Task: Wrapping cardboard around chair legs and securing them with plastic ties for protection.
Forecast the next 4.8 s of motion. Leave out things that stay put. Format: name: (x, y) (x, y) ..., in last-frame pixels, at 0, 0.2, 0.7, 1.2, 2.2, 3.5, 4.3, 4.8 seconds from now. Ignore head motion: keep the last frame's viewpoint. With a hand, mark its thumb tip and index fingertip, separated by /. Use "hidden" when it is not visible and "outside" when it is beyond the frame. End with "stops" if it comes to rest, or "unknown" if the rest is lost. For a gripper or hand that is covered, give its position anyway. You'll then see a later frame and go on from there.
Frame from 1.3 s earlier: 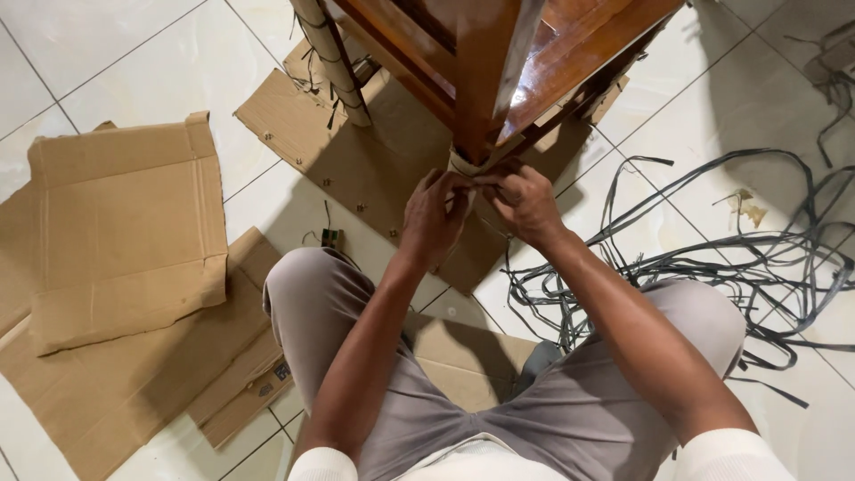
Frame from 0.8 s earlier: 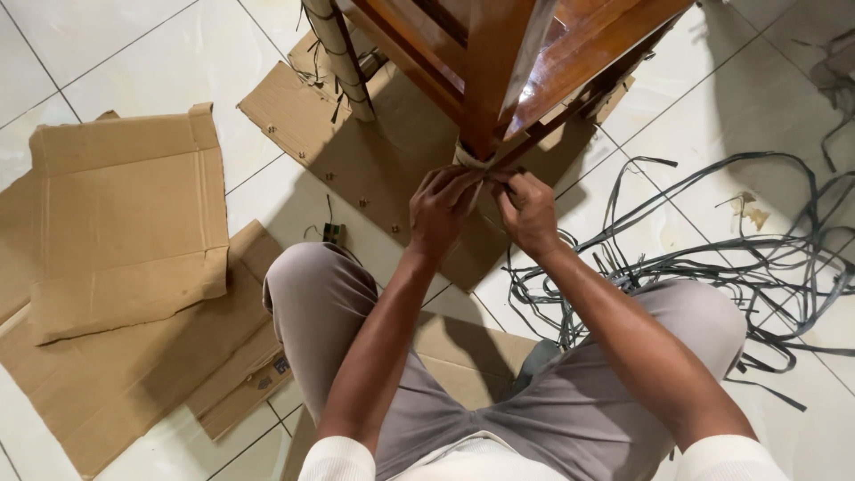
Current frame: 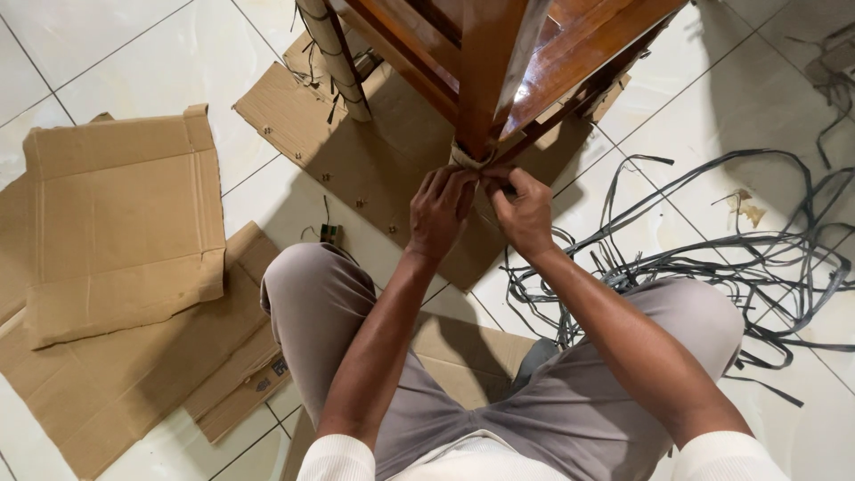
short black plastic tie: (478, 174) (477, 174) (477, 173) (476, 176) (486, 183) (452, 175) stops
tangled bundle of black plastic ties: (692, 265) (692, 265) (692, 265) (692, 265) (692, 265) (672, 293) (653, 309) (655, 307)
left hand: (472, 182)/(472, 175) (473, 183)/(473, 174) (473, 181)/(472, 172) (465, 182)/(462, 176) (466, 178)/(469, 180) (491, 272)/(486, 263) (490, 305)/(491, 296) (500, 299)/(500, 290)
right hand: (492, 184)/(489, 176) (492, 189)/(488, 176) (489, 190)/(487, 177) (488, 189)/(480, 180) (512, 199)/(503, 185) (558, 251)/(558, 247) (552, 317)/(553, 304) (536, 308)/(534, 298)

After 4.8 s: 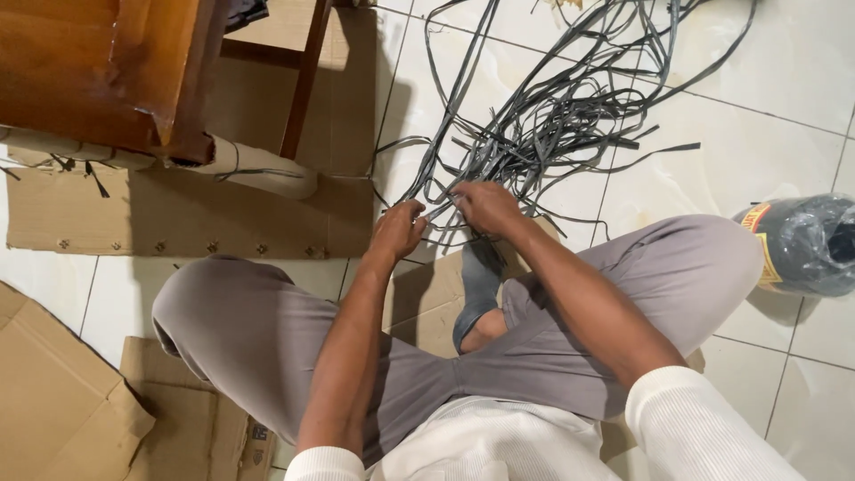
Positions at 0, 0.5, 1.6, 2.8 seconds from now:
tangled bundle of black plastic ties: (548, 127) (553, 119) (541, 129) (515, 126)
right hand: (459, 201)/(453, 192) (512, 177)/(515, 162) (509, 129)/(510, 117) (557, 120)/(548, 125)

